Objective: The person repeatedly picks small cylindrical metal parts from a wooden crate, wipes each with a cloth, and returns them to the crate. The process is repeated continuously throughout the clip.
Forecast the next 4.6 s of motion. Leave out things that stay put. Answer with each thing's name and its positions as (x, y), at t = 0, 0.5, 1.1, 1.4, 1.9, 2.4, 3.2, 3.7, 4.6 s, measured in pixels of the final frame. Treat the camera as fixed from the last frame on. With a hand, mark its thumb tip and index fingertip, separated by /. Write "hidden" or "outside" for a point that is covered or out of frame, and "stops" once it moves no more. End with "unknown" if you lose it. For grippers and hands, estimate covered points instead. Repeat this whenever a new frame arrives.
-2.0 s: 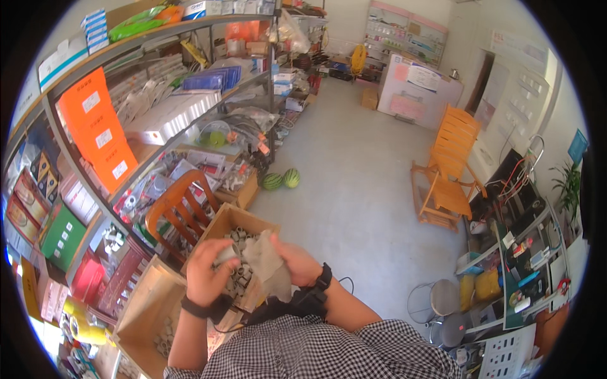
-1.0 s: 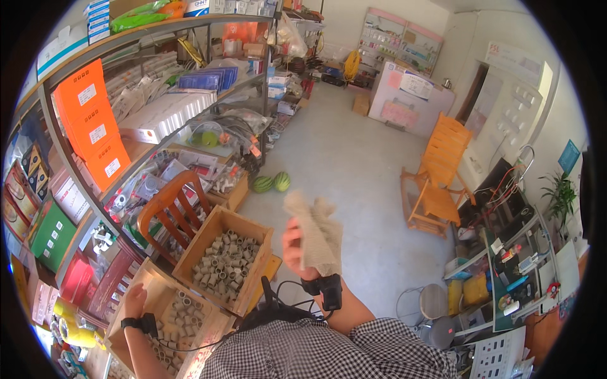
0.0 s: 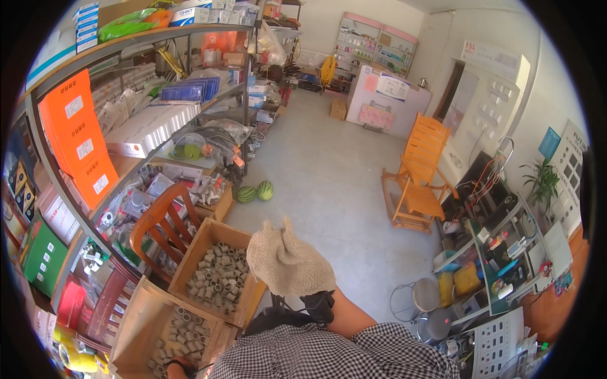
beige wiping cloth: (287, 261) (280, 259) (255, 269) (257, 278) (265, 280) (268, 278) (267, 285) (270, 281) (270, 276)
small grey pipe fitting: hidden hidden (172, 291) (240, 277) (252, 283) (256, 282) (257, 293) (256, 286) (239, 274)
left hand: (185, 351)/(178, 350) (178, 355)/(172, 354) (180, 296)/(167, 276) (246, 286)/(239, 268) (248, 293)/(251, 263) (256, 294)/(251, 270) (257, 303)/(257, 286) (263, 300)/(248, 279) (243, 289)/(231, 265)
right hand: (282, 240)/(264, 234) (282, 239)/(258, 234) (254, 244)/(234, 248) (243, 279)/(229, 268) (257, 285)/(246, 268) (259, 287)/(247, 267) (258, 289)/(246, 268) (265, 281)/(251, 255) (264, 282)/(247, 269)

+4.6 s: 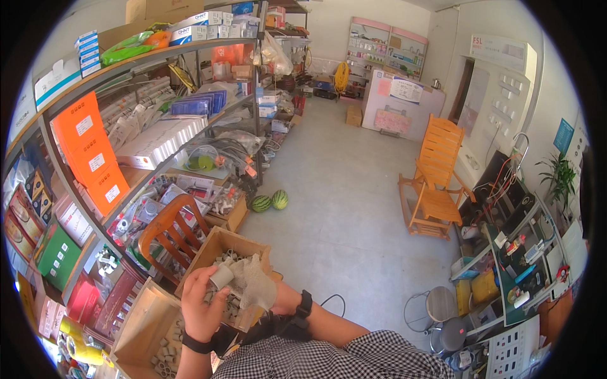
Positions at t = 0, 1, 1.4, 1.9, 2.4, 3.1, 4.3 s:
beige wiping cloth: (255, 281) (251, 282) (252, 293) (258, 288) (262, 275) stops
small grey pipe fitting: (222, 277) (218, 282) (221, 291) (227, 282) hidden hidden hidden
left hand: (226, 292)/(214, 268) (229, 293)/(213, 271) (235, 299)/(226, 279) (232, 290)/(224, 272) (194, 275)/(186, 252) (173, 349)/(165, 339) (197, 356)/(190, 352)
right hand: (248, 287)/(235, 274) (248, 280)/(234, 276) (244, 296)/(234, 292) (250, 286)/(237, 281) (263, 255)/(242, 261) (260, 256)/(242, 260) (263, 260)/(245, 262)

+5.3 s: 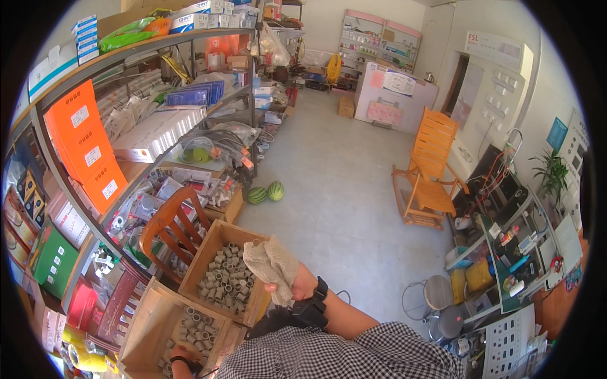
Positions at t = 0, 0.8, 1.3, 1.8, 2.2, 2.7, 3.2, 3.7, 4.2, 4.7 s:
beige wiping cloth: (272, 266) (257, 277) (270, 287) (268, 288) (267, 287) (275, 288) (275, 287) (276, 278) (271, 288) (288, 289)
small grey pipe fitting: hidden (208, 306) (257, 291) (253, 290) (250, 290) (253, 294) (264, 292) (249, 274) (242, 279) (253, 285)
left hand: (192, 353)/(184, 350) (220, 307)/(207, 288) (261, 300)/(252, 281) (260, 301)/(252, 281) (254, 300)/(254, 282) (260, 298)/(258, 280) (266, 302)/(264, 283) (251, 290)/(241, 273) (247, 291)/(235, 267) (267, 299)/(238, 265)
right hand: (276, 247)/(255, 251) (262, 264)/(239, 264) (257, 286)/(242, 271) (259, 279)/(243, 269) (258, 284)/(243, 268) (261, 278)/(245, 266) (264, 276)/(250, 263) (271, 258)/(250, 260) (260, 279)/(245, 277) (266, 286)/(251, 278)

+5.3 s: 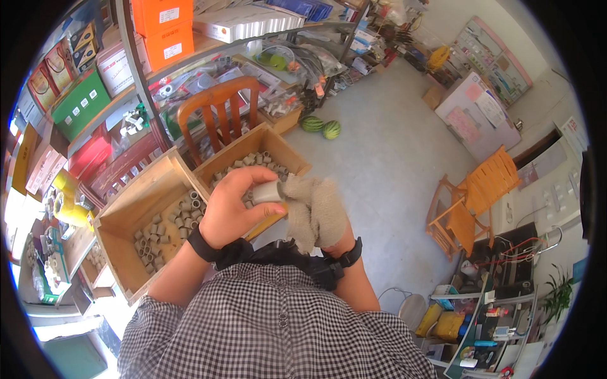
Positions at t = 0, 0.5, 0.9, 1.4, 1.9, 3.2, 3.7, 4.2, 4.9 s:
beige wiping cloth: (314, 211) (303, 222) (319, 215) (333, 201) (322, 196) (312, 197) (310, 195) (315, 186) (302, 192)
left hand: (280, 210)/(274, 175) (283, 214)/(293, 179) (279, 201)/(290, 160) (198, 159)/(200, 139) (180, 223)/(178, 214) (185, 256)/(181, 250) (180, 256)/(176, 251) (173, 223)/(170, 221) (271, 184)/(284, 157)
right hand: (312, 187)/(286, 186) (289, 203)/(276, 201) (309, 192)/(299, 183) (342, 173)/(320, 178) (334, 165)/(315, 173) (324, 171)/(304, 168) (323, 173)/(303, 166) (325, 168)/(310, 157) (314, 166)/(286, 156)

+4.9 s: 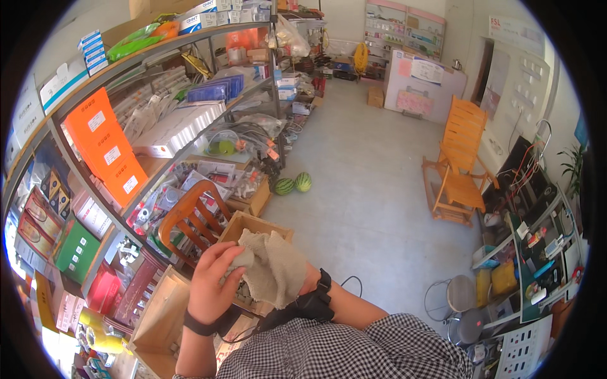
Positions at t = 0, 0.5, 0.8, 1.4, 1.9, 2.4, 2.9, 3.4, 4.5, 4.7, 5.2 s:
beige wiping cloth: (273, 267) (285, 266) (278, 273) (285, 269) (285, 274) (286, 272) (286, 283) (288, 270) (282, 264) (290, 254) (311, 243)
small grey pipe fitting: (242, 260) (269, 269) (262, 270) (266, 267) (259, 266) (255, 264) (254, 263) (241, 256) (218, 245) hidden hidden
left hand: (242, 274)/(240, 251) (274, 281)/(265, 253) (269, 281)/(257, 249) (269, 280)/(261, 257) (268, 279)/(259, 257) (262, 276)/(249, 257) (255, 274)/(251, 248) (248, 267)/(236, 247) (225, 248)/(216, 229) (191, 258)/(185, 243) (206, 333)/(204, 329)
right hand: (272, 243)/(248, 245) (270, 253)/(259, 248) (268, 261)/(256, 254) (274, 256)/(264, 245) (275, 253)/(263, 246) (281, 241)/(260, 245) (277, 251)/(257, 261) (267, 266)/(259, 248) (269, 264)/(255, 238) (277, 243)/(262, 227) (293, 239)/(303, 219)

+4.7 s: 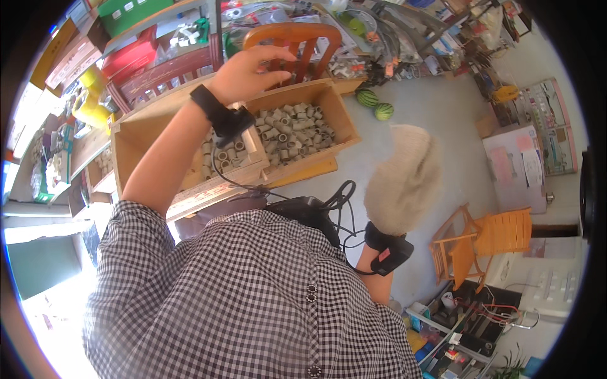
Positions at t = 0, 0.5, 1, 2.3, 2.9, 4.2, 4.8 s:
beige wiping cloth: (403, 180) (405, 182) (403, 181) (382, 171) (383, 180) (388, 183) (370, 191)
small grey pipe fitting: hidden hidden (238, 162) (365, 147) (378, 165) (376, 166) (372, 149)
left hand: (281, 79)/(288, 60) (201, 157)/(201, 151) (232, 169)/(239, 158) (357, 160)/(378, 136) (361, 176)/(392, 145) (366, 180)/(385, 149) (360, 160)/(388, 132)
right hand: (401, 158)/(407, 131) (395, 162)/(420, 158) (386, 164)/(407, 158) (372, 142)/(373, 127) (358, 162)/(371, 137) (391, 157)/(374, 136) (352, 169)/(355, 143)

